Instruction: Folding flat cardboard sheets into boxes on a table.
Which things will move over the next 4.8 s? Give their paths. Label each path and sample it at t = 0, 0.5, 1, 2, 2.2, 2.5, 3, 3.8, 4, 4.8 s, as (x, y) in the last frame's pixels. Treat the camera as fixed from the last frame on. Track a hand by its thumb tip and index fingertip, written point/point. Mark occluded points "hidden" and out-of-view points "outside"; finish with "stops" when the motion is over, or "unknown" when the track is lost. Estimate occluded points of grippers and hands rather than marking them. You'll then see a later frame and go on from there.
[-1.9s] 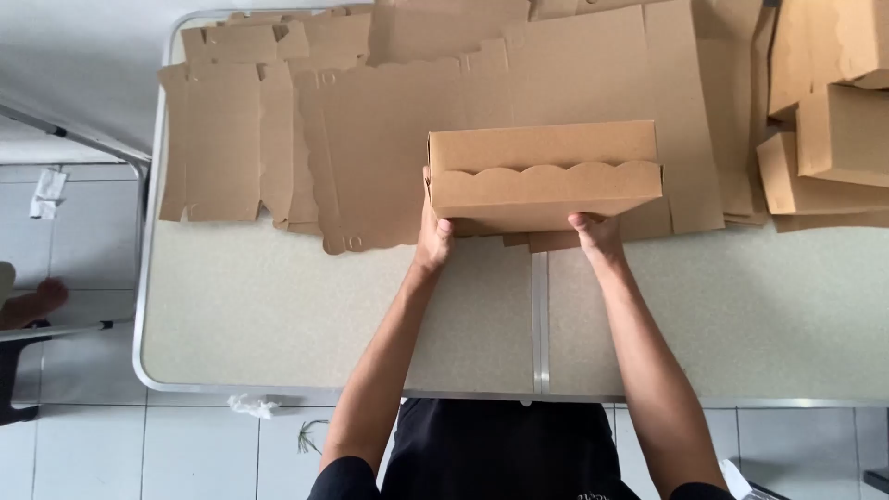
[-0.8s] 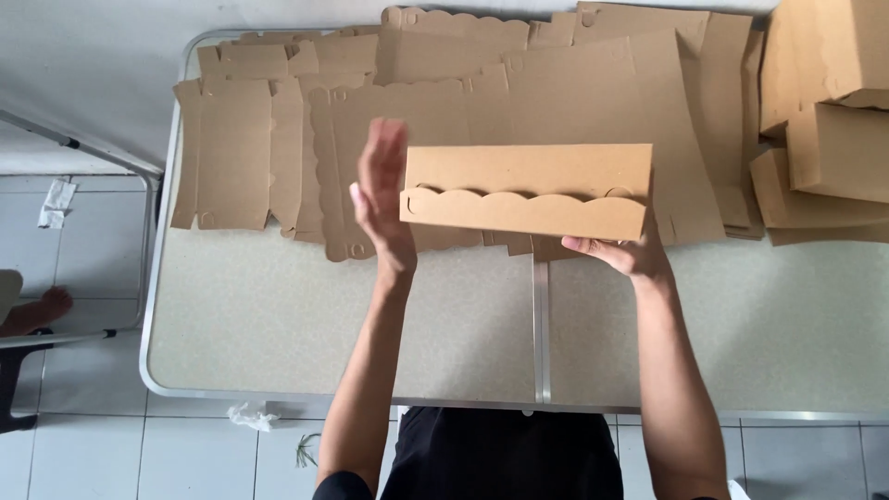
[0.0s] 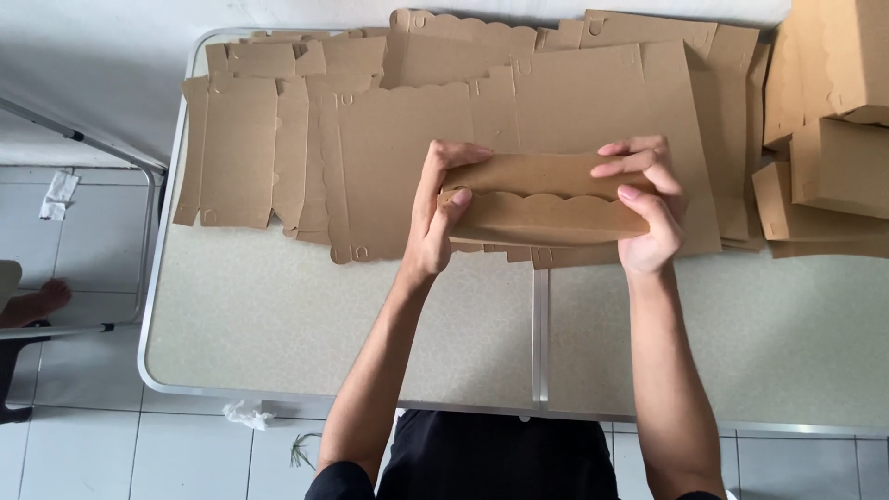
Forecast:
folded brown cardboard box: (547, 200) (542, 198) (537, 198) (582, 159) (595, 156) (596, 140) (567, 168) (550, 217) (599, 215) (823, 75)
left hand: (463, 191)/(482, 149) (457, 195)/(476, 156) (454, 195)/(475, 157) (427, 196)/(454, 128) (491, 194)/(476, 123) (497, 150)/(500, 98) (442, 199)/(445, 181) (411, 171)/(402, 157) (436, 210)/(457, 197) (638, 150)/(657, 93)
right hand: (627, 200)/(600, 173) (624, 200)/(593, 189) (625, 201)/(593, 182) (619, 224)/(755, 116) (617, 230)/(692, 114) (575, 199)/(623, 154) (599, 223)/(645, 131) (658, 255)/(696, 198) (742, 250)/(760, 228) (715, 211)/(780, 167)

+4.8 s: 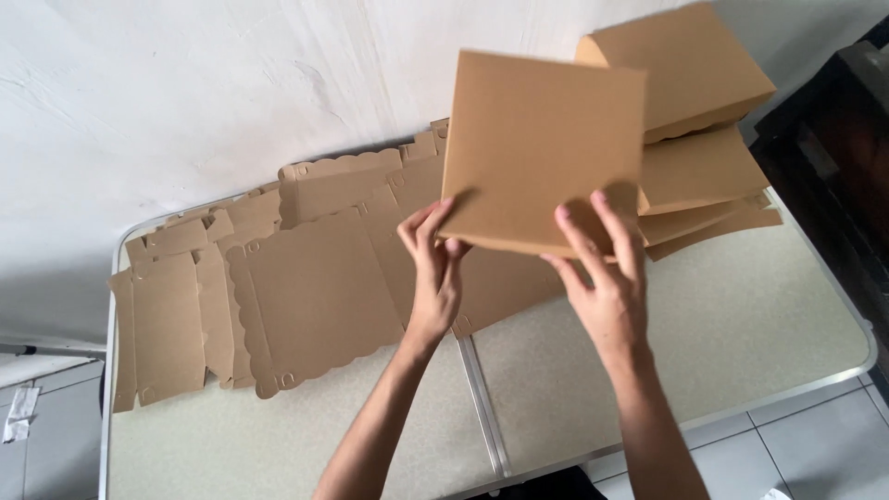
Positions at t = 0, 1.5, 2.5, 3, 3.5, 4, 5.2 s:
folded brown cardboard box: (545, 153) (420, 189) stops
large scalloped cardboard sheet: (410, 271) (410, 271) (383, 256) (389, 248) (380, 243) (351, 267) (332, 273)
small flat cardboard box blank: (213, 314) (213, 314) (213, 314) (213, 314) (213, 314) (213, 314) (223, 272)
left hand: (450, 239)/(445, 196) (462, 263)/(459, 263) (365, 319)/(376, 311) (299, 346)/(287, 316) (270, 368)/(227, 364) (234, 374)/(169, 376) (281, 351)/(280, 362)
right hand: (549, 256)/(563, 215) (494, 277)/(463, 225) (458, 321)/(432, 305) (457, 301)/(431, 295) (469, 305)/(448, 278) (424, 333)/(413, 302) (425, 342)/(416, 307)

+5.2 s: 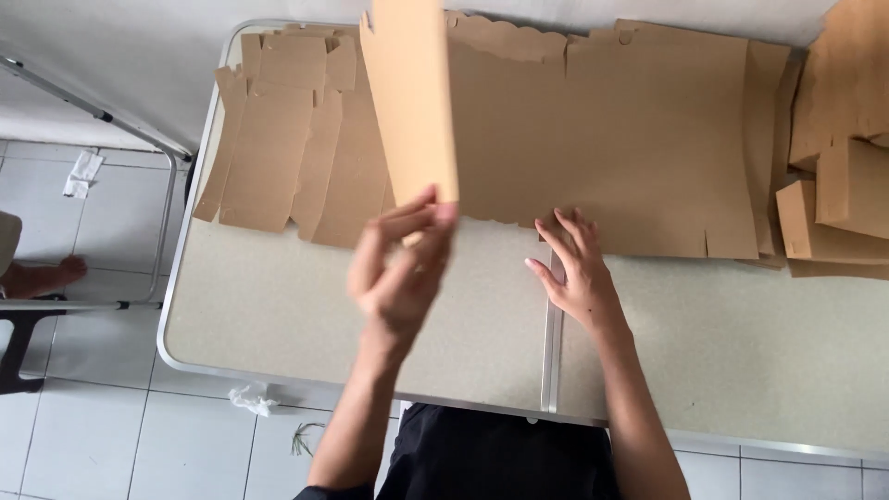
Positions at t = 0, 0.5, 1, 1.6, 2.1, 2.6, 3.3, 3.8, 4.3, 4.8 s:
small flat cardboard box blank: (413, 97) (449, 115) (468, 125) (345, 237) (323, 340) (279, 247) (474, 173) (469, 158) (544, 142) (614, 131)
left hand: (455, 213)/(456, 224) (525, 228)/(538, 217) (549, 250)/(560, 241) (418, 312)/(391, 256) (307, 334)/(283, 277) (247, 384)/(159, 327) (472, 221)/(446, 196) (488, 243)/(453, 195) (534, 263)/(525, 221) (574, 284)/(581, 252)
right hand: (529, 262)/(537, 224) (559, 240)/(544, 233) (561, 227)/(548, 236) (479, 329)/(470, 329) (469, 449)/(453, 447) (546, 365)/(552, 358) (556, 296)/(527, 244) (518, 298)/(514, 251) (512, 288)/(532, 239) (573, 278)/(572, 241)

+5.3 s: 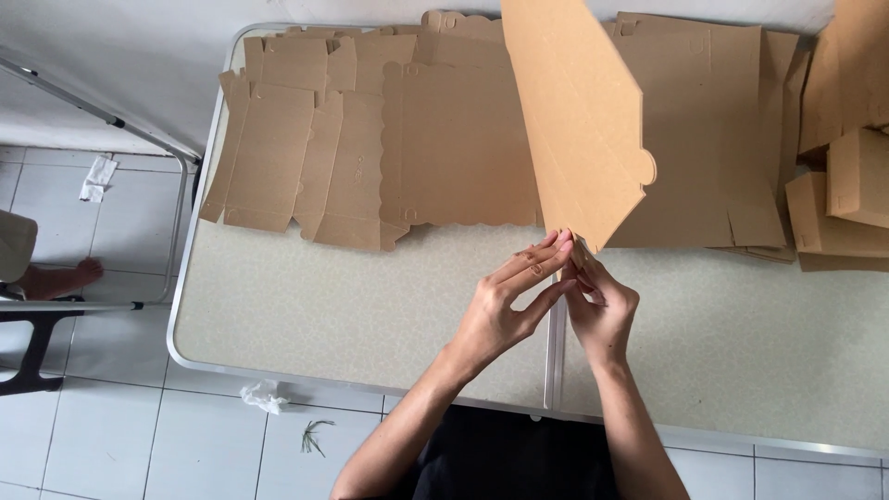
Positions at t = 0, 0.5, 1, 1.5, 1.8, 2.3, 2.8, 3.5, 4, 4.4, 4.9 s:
small flat cardboard box blank: (583, 118) (483, 160) (469, 180) (528, 150) (507, 182) (551, 197) (552, 197) (535, 194) (550, 190) (554, 187) (562, 187)
small flat cardboard box blank: hidden hidden hidden (456, 197) (362, 159) (279, 159) (266, 173) (339, 194) stops
left hand: (574, 284)/(580, 246) (539, 265)/(498, 199) (488, 257)/(422, 199) (451, 243)/(416, 204) (383, 231)/(345, 208) (256, 218)/(219, 231) (278, 229)/(217, 250) (485, 278)/(492, 243) (505, 261)/(498, 267) (506, 266)/(503, 270) (446, 258)/(459, 241)
right hand: (571, 265)/(576, 238) (557, 268)/(550, 251) (534, 279)/(535, 267) (614, 238)/(622, 239) (584, 259)/(577, 256) (607, 266)/(602, 264) (591, 275)/(584, 262) (576, 276)/(565, 269) (534, 280)/(536, 253) (536, 270)/(526, 254) (554, 268)/(545, 257)

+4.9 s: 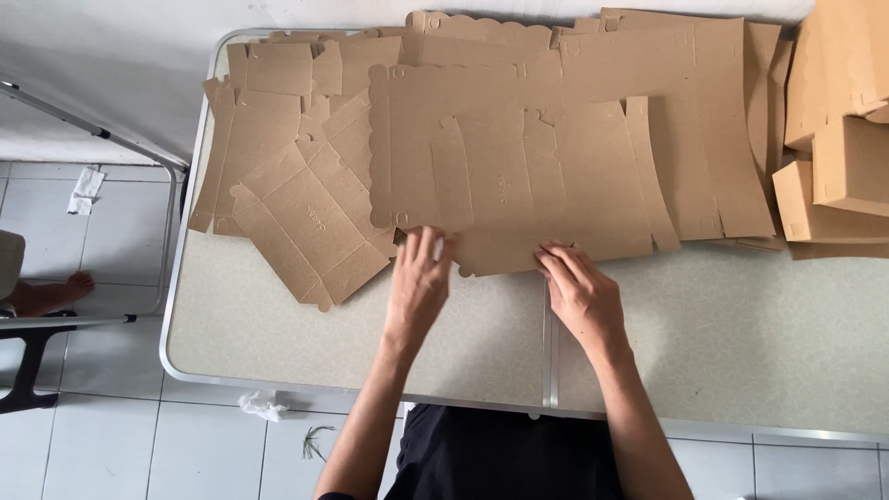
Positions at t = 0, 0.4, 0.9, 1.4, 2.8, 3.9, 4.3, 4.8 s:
small flat cardboard box blank: (550, 186) (550, 191) (561, 187) (567, 185) (558, 177) (555, 166) (554, 166) (523, 184)
left hand: (437, 261)/(450, 244) (498, 267)/(487, 269) (504, 269)/(503, 269) (494, 267)/(501, 268) (497, 256)/(503, 240) (515, 246)/(515, 232) (521, 253)/(511, 222) (518, 286)/(530, 234)
right hand: (545, 267)/(536, 257) (549, 270)/(542, 266) (524, 268)/(515, 255) (516, 268)/(512, 258) (524, 261)/(520, 238) (522, 216)/(535, 191) (560, 259)/(554, 214) (580, 266)/(573, 252)

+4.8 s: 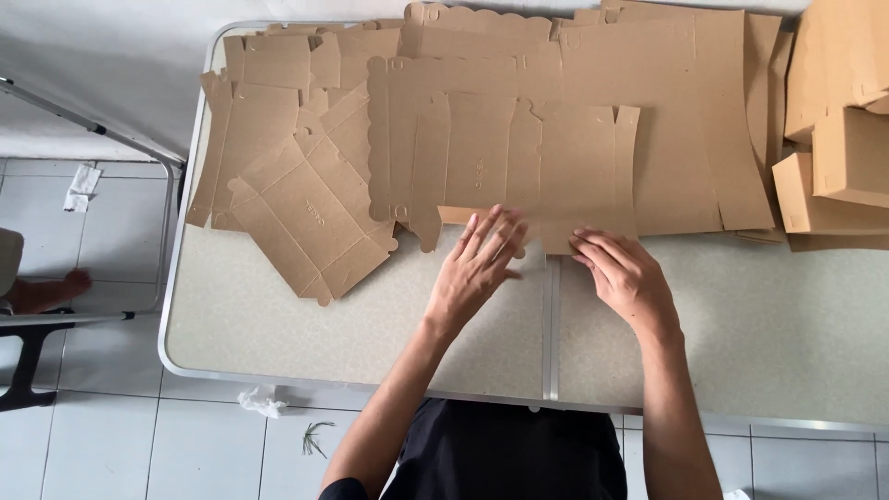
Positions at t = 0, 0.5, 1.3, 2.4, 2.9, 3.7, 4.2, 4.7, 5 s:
small flat cardboard box blank: (522, 175) (524, 171) (527, 172) (484, 165) (498, 191) (491, 192) (494, 192) (497, 203) (495, 196)
left hand: (517, 278)/(529, 226) (519, 261)/(519, 245) (553, 271)/(561, 260) (478, 244)/(474, 240) (542, 287)/(530, 252) (498, 282)/(508, 261) (510, 293)/(507, 251) (535, 286)/(541, 266) (528, 267)/(539, 259)
right hand: (580, 257)/(572, 243) (577, 247)/(579, 251) (565, 238)/(610, 218) (552, 280)/(548, 243) (544, 267)/(541, 259) (517, 247)/(535, 208) (564, 278)/(558, 239) (565, 259)/(568, 245) (565, 245)/(616, 210)

